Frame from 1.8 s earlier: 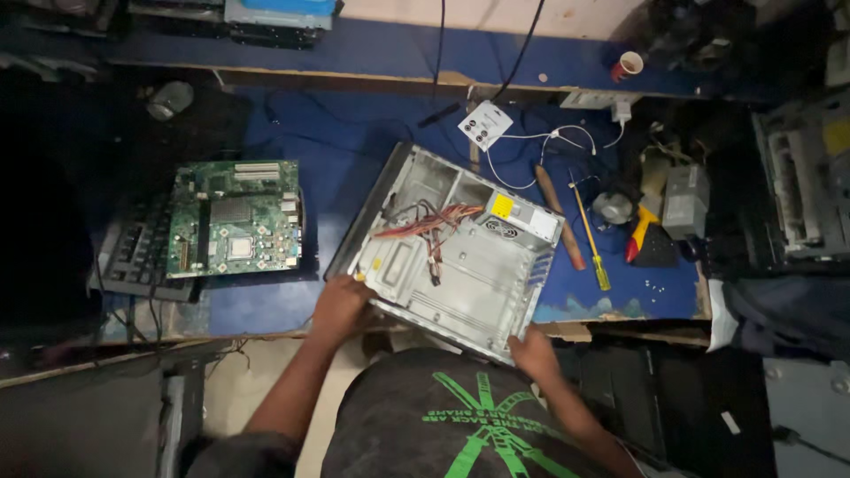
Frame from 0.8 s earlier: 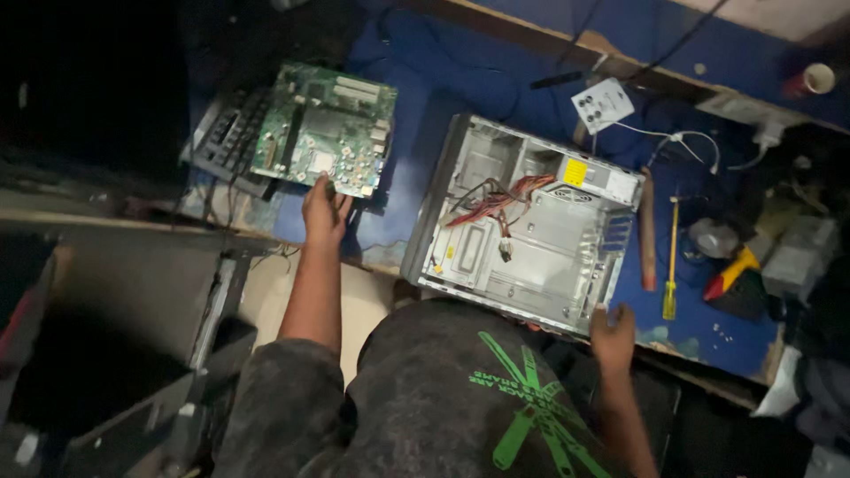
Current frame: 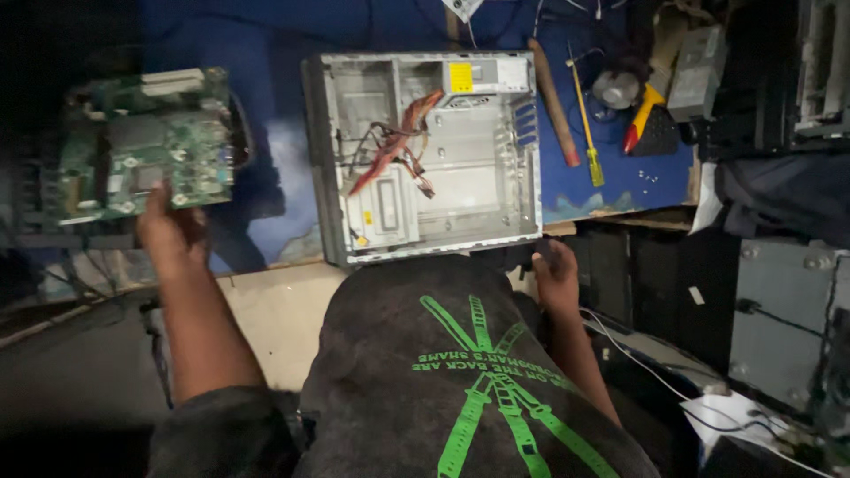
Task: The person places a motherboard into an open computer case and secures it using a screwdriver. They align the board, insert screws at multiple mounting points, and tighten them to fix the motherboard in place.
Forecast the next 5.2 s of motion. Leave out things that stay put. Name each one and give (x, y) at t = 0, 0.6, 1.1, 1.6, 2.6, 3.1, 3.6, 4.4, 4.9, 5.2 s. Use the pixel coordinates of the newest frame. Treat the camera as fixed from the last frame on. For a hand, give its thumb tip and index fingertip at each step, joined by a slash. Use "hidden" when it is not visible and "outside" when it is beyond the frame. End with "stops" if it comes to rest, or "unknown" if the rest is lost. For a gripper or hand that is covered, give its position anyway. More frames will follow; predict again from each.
green motherboard: (149, 143) (267, 158) (457, 152) (550, 166) (537, 179) (476, 169) stops
red and orange power cable bundle: (393, 146) (393, 146) (393, 146) (393, 146) (401, 119) (391, 126) (389, 127) (387, 135) (387, 111) (385, 111)
left hand: (152, 166)/(166, 170) (310, 233)/(297, 222) (452, 224)/(453, 241) (429, 227)/(420, 215) (410, 163)/(412, 161) (384, 186)/(394, 178) (391, 215)/(398, 181) (420, 177)/(415, 170) (408, 160)/(386, 166) (409, 157)/(379, 158)
right hand: (533, 253)/(546, 239) (574, 234)/(559, 223) (525, 177)/(524, 160) (585, 182)/(602, 155) (577, 192)/(593, 170) (519, 157)/(524, 138) (520, 153)/(517, 135) (526, 161)/(526, 142) (527, 169)/(528, 151) (526, 170)/(528, 153)

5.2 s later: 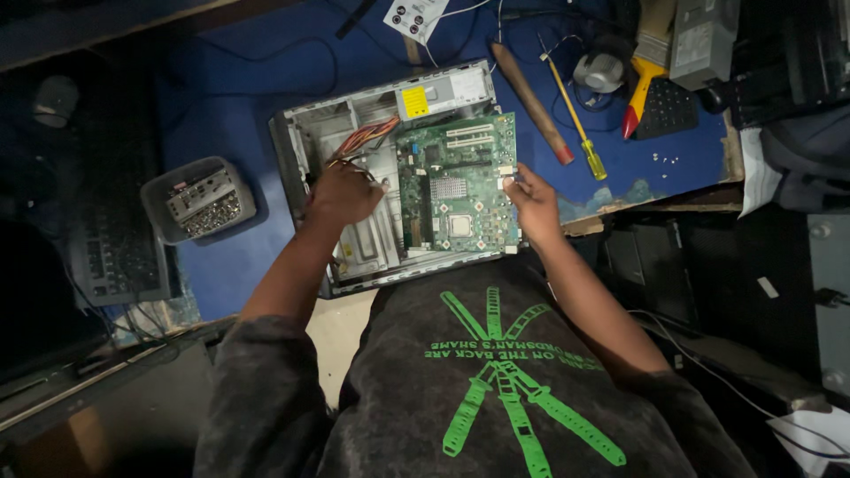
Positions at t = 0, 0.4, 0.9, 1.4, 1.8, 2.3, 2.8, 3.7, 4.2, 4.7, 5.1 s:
red and orange power cable bundle: (349, 149) (326, 150) stops
left hand: (384, 186)/(361, 190) (342, 185)/(340, 180) (435, 217)/(426, 181) (447, 207)/(438, 179) (436, 203)/(425, 178) (434, 206)/(429, 181) (439, 206)/(432, 183) (444, 202)/(437, 177) stops
right hand: (504, 179)/(509, 159) (506, 179)/(508, 160) (508, 172)/(509, 154) (503, 176)/(501, 157) (486, 177)/(494, 161) (543, 205)/(549, 197) (537, 227)/(539, 217) (530, 232)/(533, 226) stops

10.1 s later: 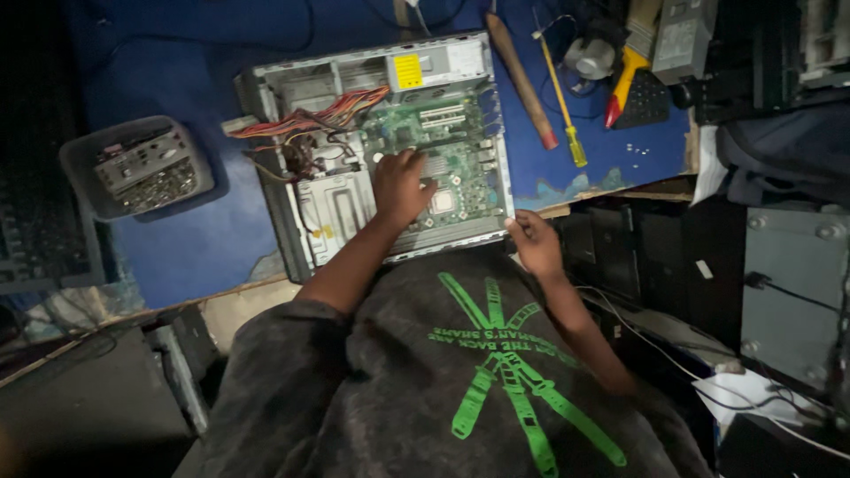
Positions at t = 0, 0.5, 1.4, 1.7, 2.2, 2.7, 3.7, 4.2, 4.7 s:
long yellow screwdriver: (560, 94) (560, 94) (560, 94) (560, 94) (560, 94) (560, 94) (588, 181) (490, 227) (484, 229)
small silver screw: hidden hidden (625, 144) (627, 142) (549, 198) (500, 236) (430, 225) (408, 189) (405, 198)
left hand: (434, 183)/(425, 153) (436, 190)/(431, 165) (459, 218)/(455, 209) (465, 221)/(462, 211) (528, 215)/(531, 204) (497, 238)/(505, 232) (423, 232)/(428, 223) (398, 197)/(401, 186) (402, 204)/(405, 192)
right hand: (507, 220)/(508, 212) (505, 215)/(505, 210) (625, 139)/(630, 142) (629, 135)/(629, 138) (557, 199)/(556, 194) (525, 211)/(529, 199) (590, 220)/(582, 232) (538, 259)/(539, 258) (533, 260)/(535, 264)

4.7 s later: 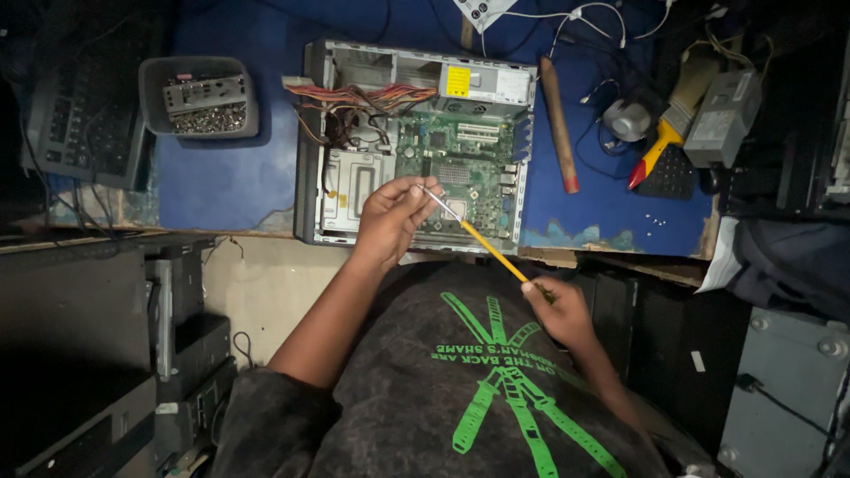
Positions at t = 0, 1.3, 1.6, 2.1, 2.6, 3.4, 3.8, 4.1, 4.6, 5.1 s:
long yellow screwdriver: (487, 246) (527, 239) (562, 242) (552, 242) (551, 237) (548, 235) (547, 235) (545, 239) (542, 249) (549, 251)
small silver screw: (421, 187) (451, 177) (470, 193) hidden hidden hidden hidden hidden hidden hidden
left hand: (416, 191)/(423, 182) (443, 177)/(447, 172) (463, 194)/(473, 199) (503, 242)/(516, 217) (516, 243)/(525, 236) (516, 242)/(525, 235) (514, 242)/(523, 235) (510, 242)/(519, 237) (513, 252)/(525, 241) (519, 251)/(526, 239)
right hand: (526, 287)/(527, 293) (576, 293)/(584, 279) (609, 288)/(645, 278) (560, 261)/(591, 236) (544, 244)/(569, 217) (539, 241)/(562, 216) (537, 243)/(561, 217) (533, 247)/(555, 216) (520, 243)/(568, 252) (532, 238)/(567, 250)

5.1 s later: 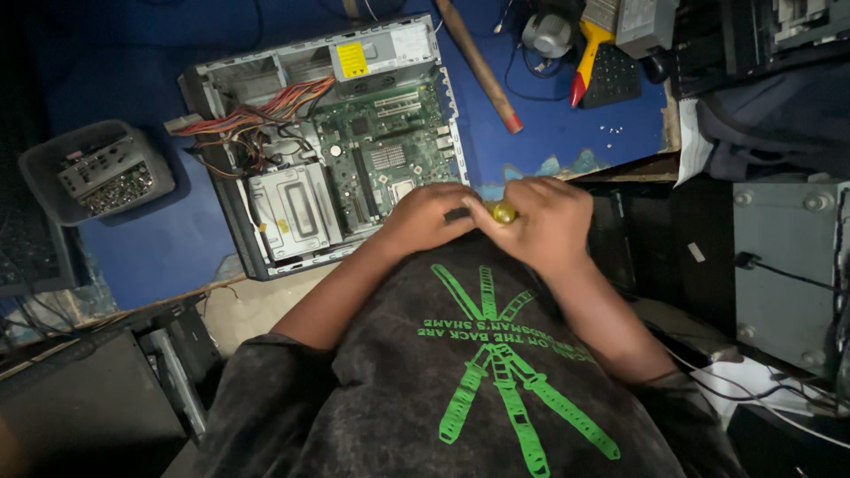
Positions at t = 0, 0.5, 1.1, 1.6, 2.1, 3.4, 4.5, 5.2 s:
long yellow screwdriver: (497, 211) (490, 210) (492, 215) (487, 216) (478, 213) (505, 191) (508, 170) hidden
small silver screw: hidden hidden hidden hidden hidden hidden (583, 118) (474, 234)
left hand: (471, 218)/(476, 203) (468, 220)/(479, 204) (473, 218)/(481, 206) (474, 222)/(489, 207) (480, 224)/(486, 208) (449, 208)/(442, 201) (464, 202)/(462, 191) (470, 237)/(472, 227)
right hand: (475, 204)/(514, 204) (468, 208)/(504, 201) (462, 214)/(494, 201) (468, 224)/(493, 208) (475, 224)/(491, 206) (619, 169)/(593, 166) (585, 116)/(586, 112) (480, 239)/(483, 230)

